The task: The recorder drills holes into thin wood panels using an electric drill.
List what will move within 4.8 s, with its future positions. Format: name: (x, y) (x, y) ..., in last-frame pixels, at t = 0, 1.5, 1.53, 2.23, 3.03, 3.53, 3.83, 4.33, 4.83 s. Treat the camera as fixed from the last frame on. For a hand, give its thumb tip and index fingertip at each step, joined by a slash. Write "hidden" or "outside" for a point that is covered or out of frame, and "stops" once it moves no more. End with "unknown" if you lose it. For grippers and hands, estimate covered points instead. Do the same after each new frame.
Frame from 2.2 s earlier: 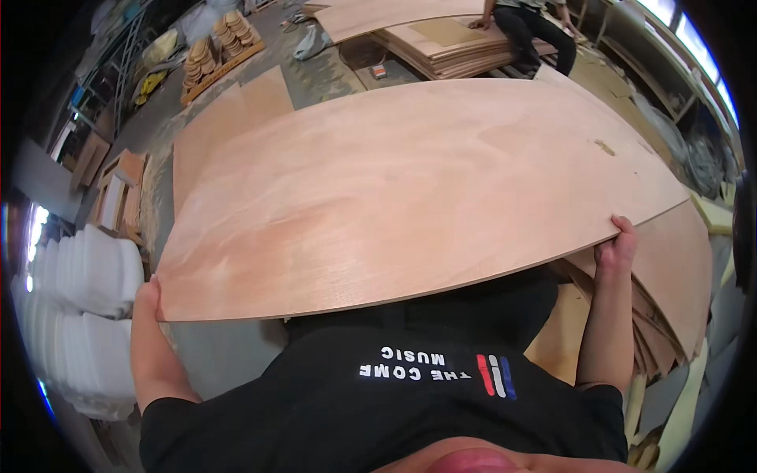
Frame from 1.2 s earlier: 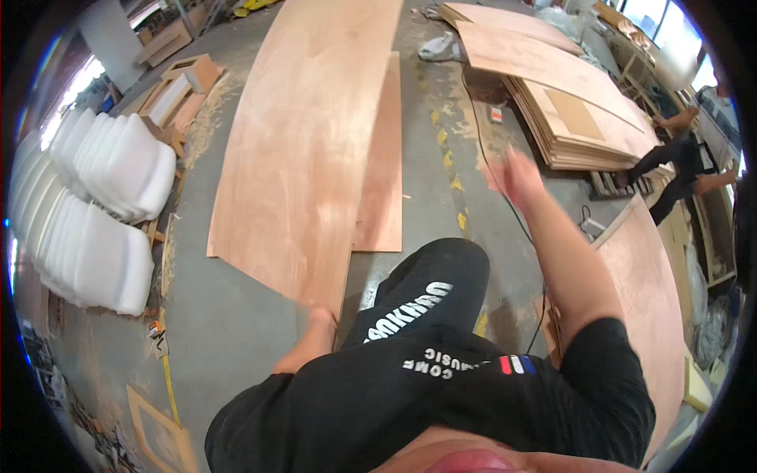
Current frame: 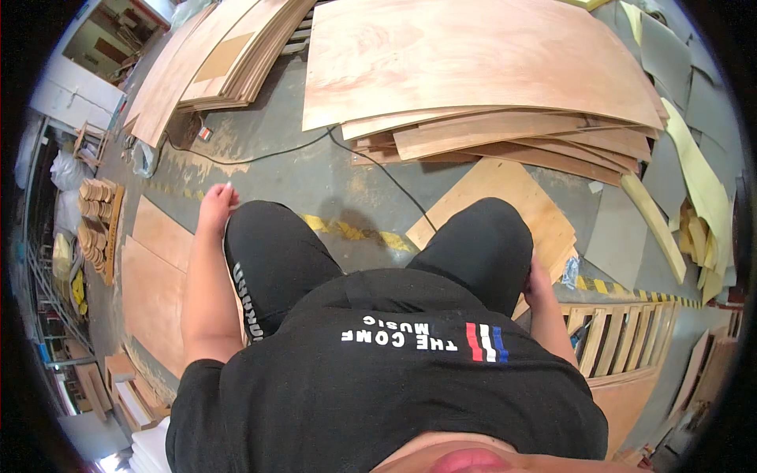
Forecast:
left hand: (227, 189)/(232, 197) (269, 176)/(271, 180) (268, 196)/(268, 200) (281, 273)/(279, 275) (277, 283)/(281, 278) (272, 278)/(275, 273) (271, 278)/(273, 273) (269, 276)/(271, 272) (267, 265)/(268, 262)
right hand: (529, 249)/(515, 253) (485, 223)/(488, 204) (484, 223)/(488, 204) (469, 216)/(471, 198) (465, 221)/(470, 203) unknown

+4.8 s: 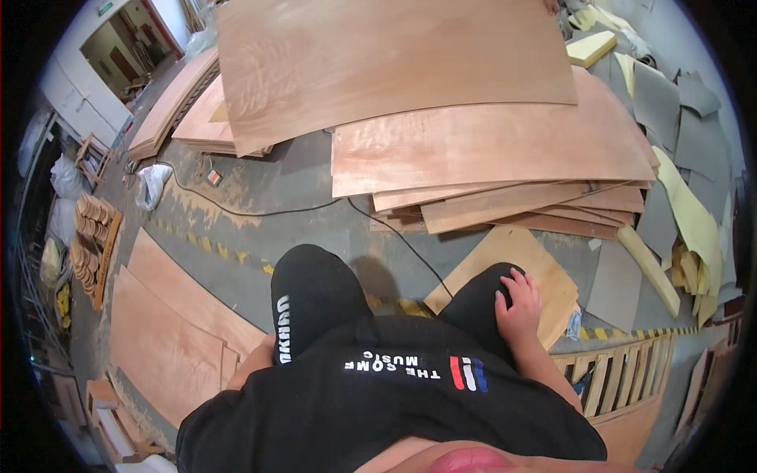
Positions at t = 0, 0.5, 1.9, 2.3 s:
large thin plywood panel: (390, 57) (390, 57) (447, 151) (456, 146)
left hand: (283, 322)/(282, 319) (258, 280)/(258, 280) (301, 208)/(302, 208) (297, 218)/(295, 213)

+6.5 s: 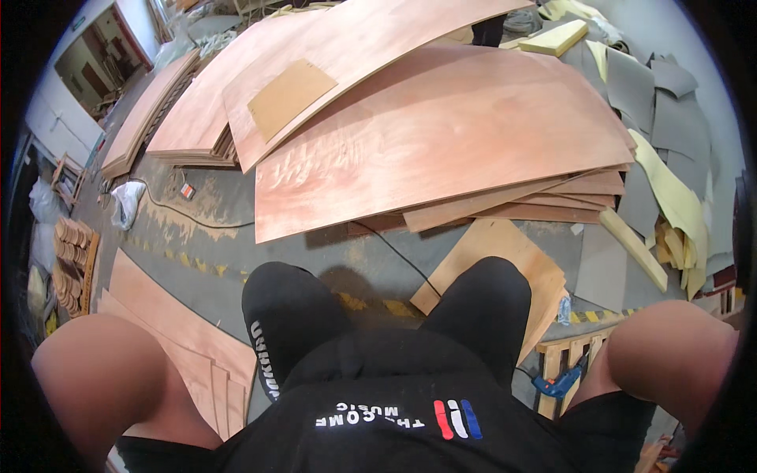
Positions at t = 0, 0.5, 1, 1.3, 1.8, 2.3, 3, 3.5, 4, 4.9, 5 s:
large thin plywood panel: (355, 50) (355, 50) (355, 50) (355, 50) (355, 50) (355, 50) (420, 107) (430, 130) stops
small tan square template board: (291, 98) (291, 98) (291, 98) (291, 98) (291, 98) (291, 98) (291, 98) (326, 165) (325, 166) (321, 153) (318, 141)

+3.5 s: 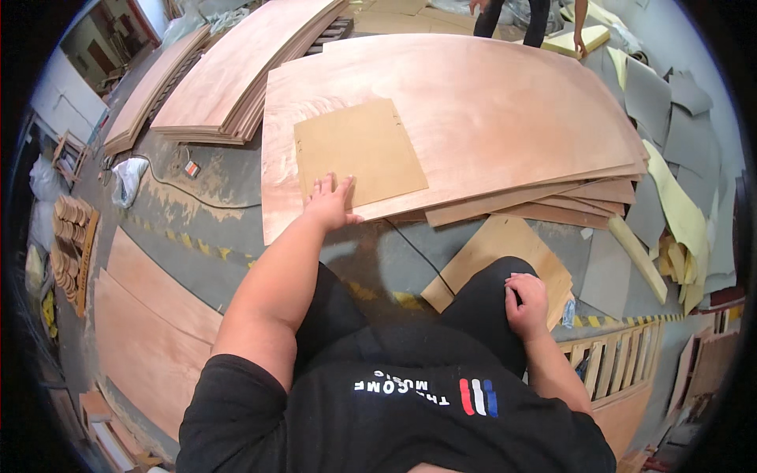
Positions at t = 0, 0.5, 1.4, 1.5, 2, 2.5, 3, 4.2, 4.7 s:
large thin plywood panel: (450, 124) (450, 124) (450, 124) (450, 124) (450, 124) (450, 124) (450, 124) (450, 124) (461, 139)
small tan square template board: (358, 154) (352, 154) (343, 139) (339, 125) (350, 121) (370, 115) stops
blue corded electric drill: (584, 374) (584, 374) (584, 374) (584, 374) (584, 374) (561, 383) (562, 386) (678, 272) hidden
left hand: (361, 220)/(349, 178) (353, 211)/(351, 185) (366, 193)/(379, 175) (351, 168)/(351, 160) (330, 155)/(327, 142) (291, 199)/(294, 194) (259, 256)/(272, 259) (266, 184)/(268, 183) (304, 200)/(303, 204)
right hand: (510, 289)/(511, 286) (509, 287)/(509, 284) (518, 294)/(518, 289) (521, 297)/(521, 293) (523, 336)/(545, 308) (532, 380)/(523, 386) (548, 383)/(544, 385) (653, 298)/(656, 292) unknown

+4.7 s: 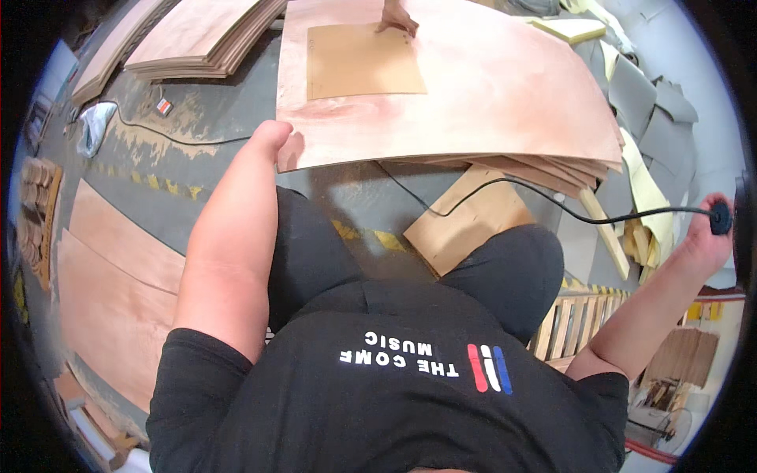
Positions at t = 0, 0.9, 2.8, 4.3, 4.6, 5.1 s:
large thin plywood panel: (447, 89) (418, 110) (434, 122) stops
blue corded electric drill: (731, 219) (476, 115) (343, 68) (305, 67) stops
left hand: (292, 127)/(288, 132) (280, 160)/(279, 171) (324, 165)/(334, 164) stops
right hand: (735, 218)/(733, 213) (503, 134)/(503, 132) (365, 68)/(372, 46) (336, 65)/(322, 38) (332, 62)/(317, 37) (331, 57)/(312, 38)

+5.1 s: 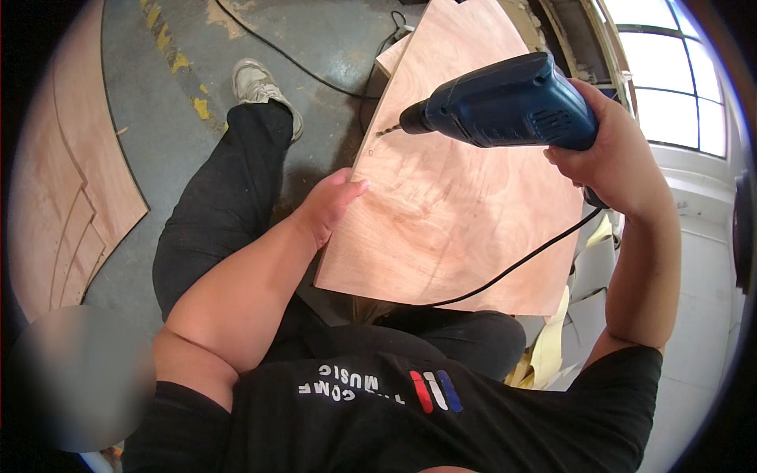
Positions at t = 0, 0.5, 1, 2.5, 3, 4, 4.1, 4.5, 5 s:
blue corded electric drill: (511, 106) (510, 113) (508, 109) (505, 115) (473, 122) (521, 136) (513, 146) stops
right hand: (553, 153)/(549, 99) (554, 158)/(550, 98) (559, 151)/(545, 87) (558, 149)/(537, 93) (525, 152)/(509, 107) (563, 189)/(576, 144) (556, 199)/(566, 151) (552, 202)/(559, 155) (552, 201)/(556, 151)

